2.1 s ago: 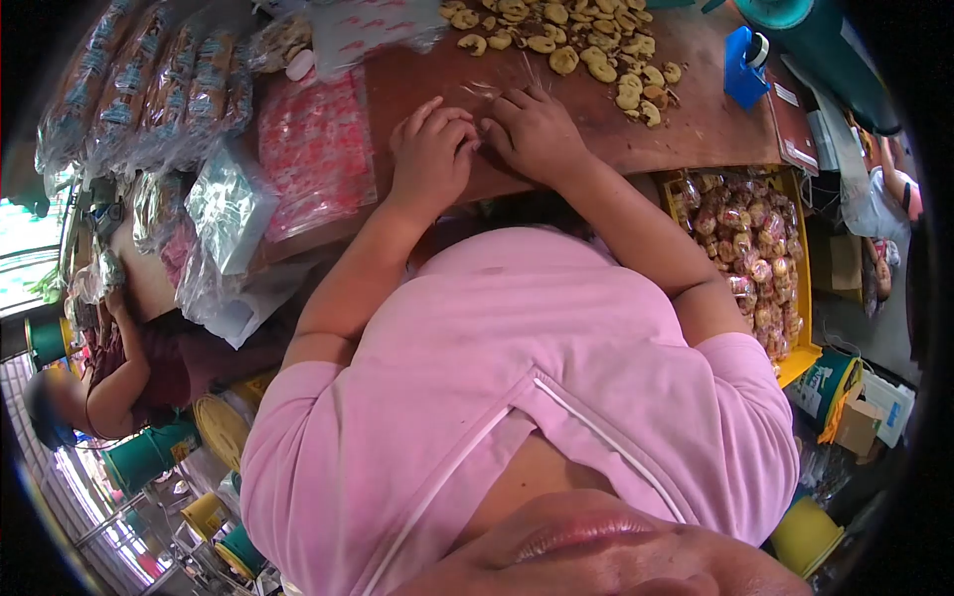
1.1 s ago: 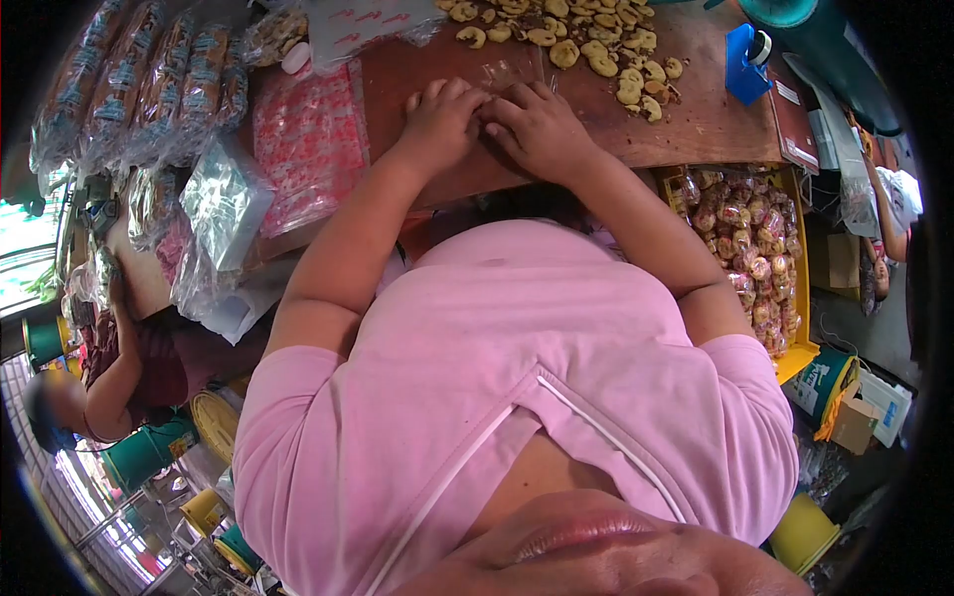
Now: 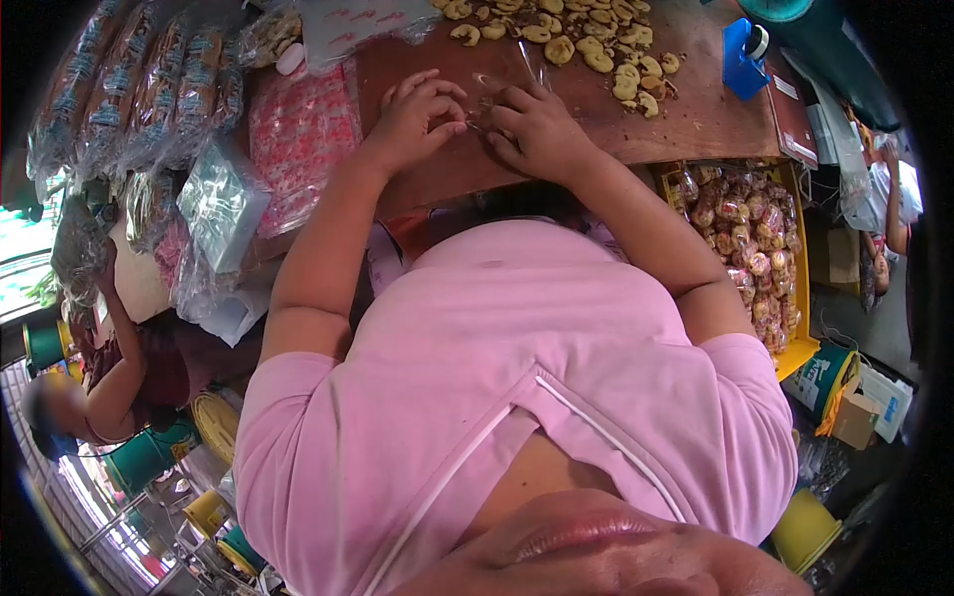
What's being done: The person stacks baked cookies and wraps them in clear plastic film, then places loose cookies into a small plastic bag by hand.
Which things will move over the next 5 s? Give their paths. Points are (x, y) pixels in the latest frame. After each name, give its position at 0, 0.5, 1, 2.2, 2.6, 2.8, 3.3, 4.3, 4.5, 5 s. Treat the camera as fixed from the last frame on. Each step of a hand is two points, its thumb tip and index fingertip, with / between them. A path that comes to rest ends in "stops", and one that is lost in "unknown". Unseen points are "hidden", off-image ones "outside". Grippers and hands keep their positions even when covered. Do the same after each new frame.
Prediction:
cookie stack wrapped in clear film: (499, 122) (500, 122) (499, 114) (490, 133) (488, 133) (490, 141) stops
left hand: (457, 128)/(456, 118) (478, 109)/(479, 101) (447, 56)/(428, 51) (506, 141)/(492, 107) (508, 143)/(491, 108) (507, 151)/(493, 115) (510, 156)/(497, 119) (507, 156)/(497, 121) stops
right hand: (499, 136)/(491, 119) (496, 135)/(487, 117) (492, 134)/(487, 105) (528, 180)/(518, 139) (532, 176)/(531, 161) (534, 173)/(531, 160) (524, 148)/(519, 135) (520, 143)/(517, 138) (522, 131)/(519, 107) (526, 123)/(517, 111)

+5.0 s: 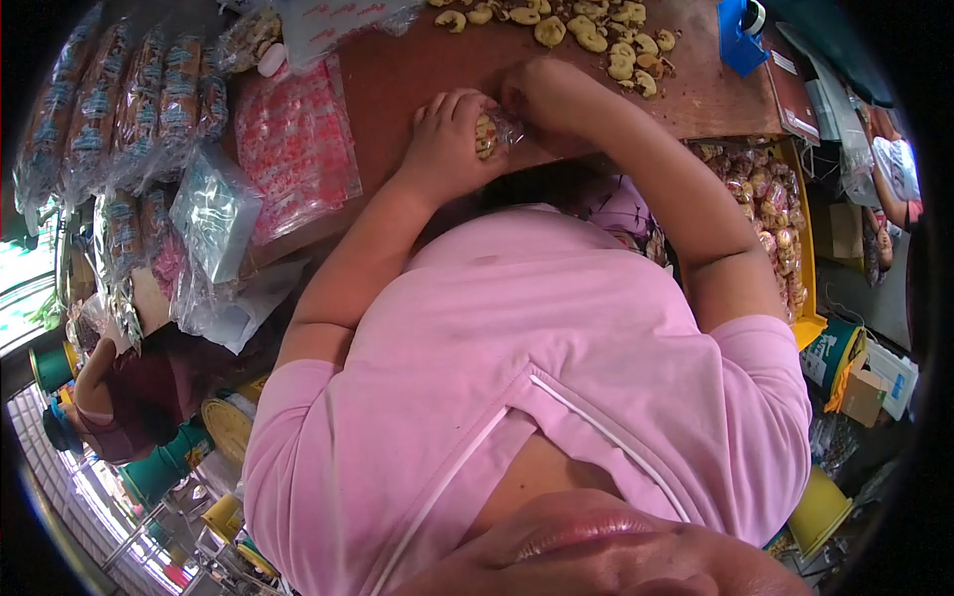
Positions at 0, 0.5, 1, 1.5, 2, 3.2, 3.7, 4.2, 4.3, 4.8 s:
cookie stack wrapped in clear film: (486, 136) (485, 136) (491, 135) (486, 134) (480, 133) (570, 122) (575, 60) (589, 80) (586, 93) (575, 121)
left hand: (496, 145)/(486, 102) (496, 145)/(487, 103) (504, 147)/(493, 107) (500, 147)/(489, 100) (431, 159)/(467, 143) (576, 151)/(578, 108) (573, 5)/(580, 45) (578, 22)/(595, 60) (545, 19)/(598, 65) (527, 50)/(594, 96)
right hand: (520, 108)/(509, 96) (517, 111)/(513, 103) (531, 135)/(521, 123) (516, 137)/(505, 120) (516, 136)/(501, 118) (774, 53)/(771, 51) (742, 60)/(752, 68) (588, 94)/(610, 91) (585, 92)/(612, 98) (588, 108)/(609, 106)

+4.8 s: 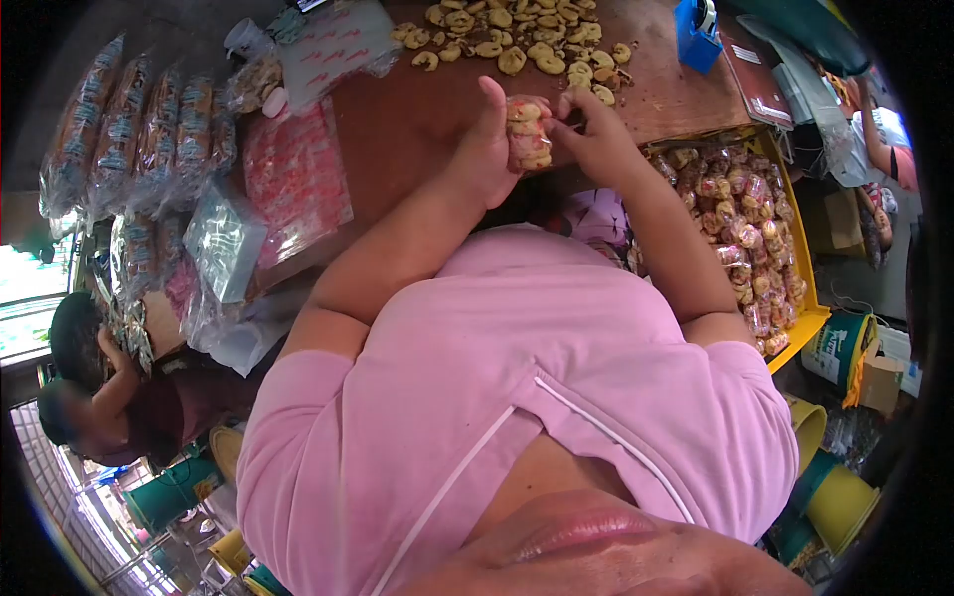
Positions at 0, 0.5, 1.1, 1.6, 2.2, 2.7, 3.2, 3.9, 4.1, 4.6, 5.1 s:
cookie stack wrapped in clear film: (528, 134) (702, 155) hidden hidden hidden hidden hidden hidden hidden hidden hidden
stack of round baked cookies: hidden hidden hidden hidden hidden (483, 122) (483, 122) (501, 132) (524, 79) (519, 82) (496, 99)
left hand: (472, 76)/(540, 108) (575, 138)/(571, 135) (412, 46)/(412, 46) (394, 49)/(384, 45) (395, 50)/(387, 49) (389, 52)/(386, 48) (390, 50)/(390, 48) (394, 50)/(394, 46) (396, 50)/(396, 47) (395, 49)/(396, 45) (399, 47)/(404, 44)
right hand: (541, 122)/(562, 118) (693, 173)/(716, 163) (666, 91)/(675, 69) (410, 37)/(420, 15) (456, 74)/(445, 65) (495, 48)/(491, 37) (479, 47)/(471, 34) (498, 138)/(489, 114) (521, 79)/(528, 67) (511, 89)/(512, 60) (494, 106)/(487, 65)

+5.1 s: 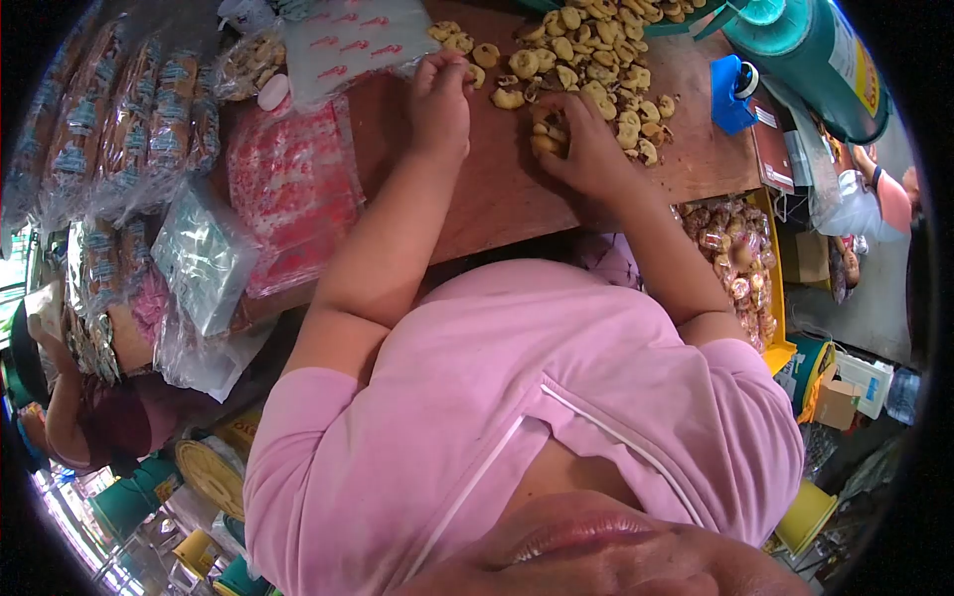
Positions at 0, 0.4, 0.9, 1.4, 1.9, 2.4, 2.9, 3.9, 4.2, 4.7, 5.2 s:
stack of round baked cookies: (549, 139) (509, 132) (484, 105) (500, 108) (506, 107) (520, 145) (493, 209) (572, 145) stops
left hand: (457, 57)/(461, 54) (494, 71)/(534, 85) (451, 55)/(492, 73) (470, 70)/(500, 56) (485, 65)/(511, 74) (500, 80)/(548, 101) (342, 168)/(318, 139) (324, 199)/(311, 200) (331, 201)/(313, 202) (311, 187)/(300, 184) (305, 177)/(294, 171)
right hand: (546, 147)/(548, 100) (497, 151)/(508, 84) (492, 52)/(487, 31) (533, 83)/(522, 42) (515, 133)/(505, 79) (510, 172)/(524, 93) (495, 245)/(479, 169) (561, 164)/(581, 110) stops

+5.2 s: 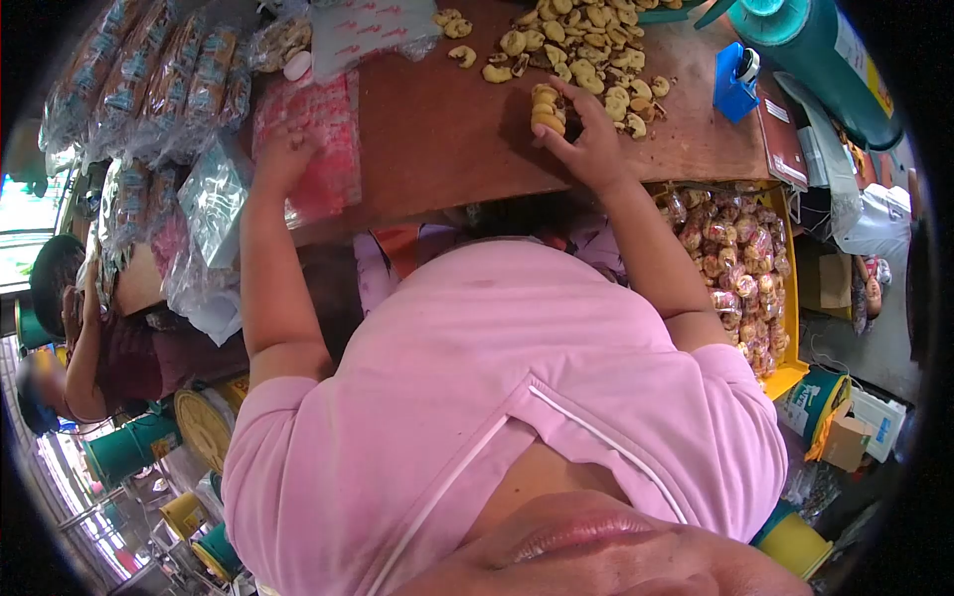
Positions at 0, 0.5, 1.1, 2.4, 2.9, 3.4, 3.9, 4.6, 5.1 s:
stack of round baked cookies: (549, 112) (546, 112) (550, 110) (547, 112) (555, 107) (489, 116) (503, 111) (511, 104) (515, 104)
clear plastic film sheet: (310, 145) (309, 150) (310, 149) (455, 118) (464, 117) (460, 129) (459, 146) (462, 132) (477, 135)
left hand: (316, 138)/(308, 133) (317, 136)/(305, 129) (299, 115)/(303, 113) (470, 516)/(658, 458) (428, 97)/(421, 79) (440, 108)/(439, 111) (444, 114)/(447, 116) (473, 91)/(468, 96) (433, 66)/(424, 78)
right hand: (539, 126)/(553, 80) (535, 129)/(551, 80) (539, 125)/(556, 81) (537, 127)/(554, 80) (544, 122)/(563, 82) (497, 128)/(487, 78) (514, 108)/(497, 87) (532, 98)/(505, 80) (531, 99)/(509, 80)

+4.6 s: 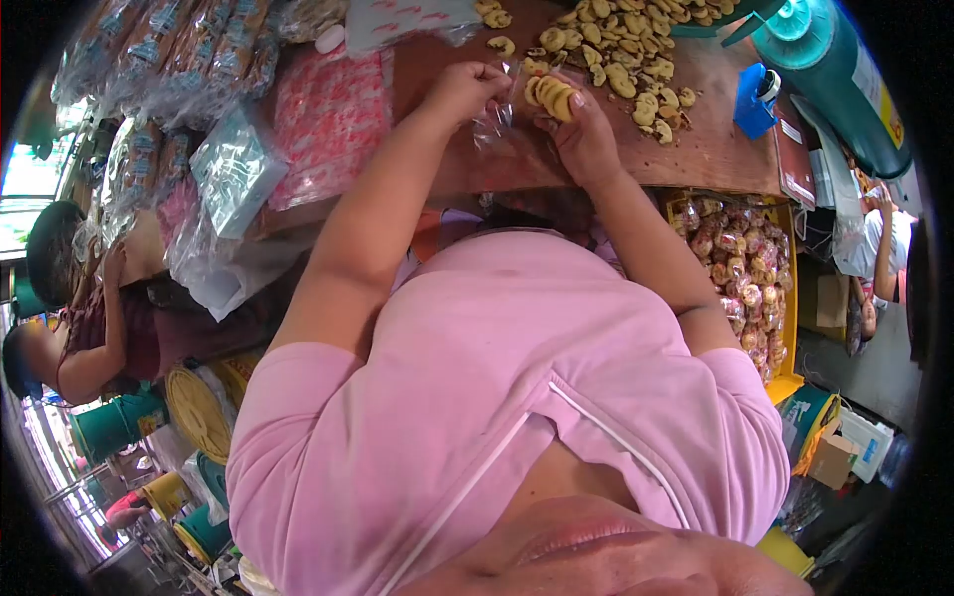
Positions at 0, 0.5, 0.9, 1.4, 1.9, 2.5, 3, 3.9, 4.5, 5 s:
stack of round baked cookies: (553, 97) (557, 98) (541, 100) (560, 103) (541, 119) (522, 138) (522, 133) (520, 138) (516, 141) (498, 142)
clear plastic film sheet: (498, 119) (511, 124) (328, 110) (515, 137) (507, 146) (500, 142) (500, 142) (524, 148) (515, 139) (492, 135)
left hand: (512, 80)/(505, 86) (475, 52)/(461, 64) (307, 40)/(273, 39) (494, 96)/(486, 88) (491, 96)/(480, 91) (489, 108)/(474, 58) (516, 162)/(525, 105) (512, 169)/(533, 114) (509, 173)/(534, 117) (502, 160)/(519, 108)
right hand: (576, 93)/(548, 73) (574, 94)/(552, 74) (557, 94)/(538, 78) (581, 95)/(553, 79) (538, 123)/(537, 95) (510, 158)/(531, 92) (527, 164)/(542, 95) (595, 179)/(604, 192) (559, 140)/(553, 153) (503, 172)/(496, 142)

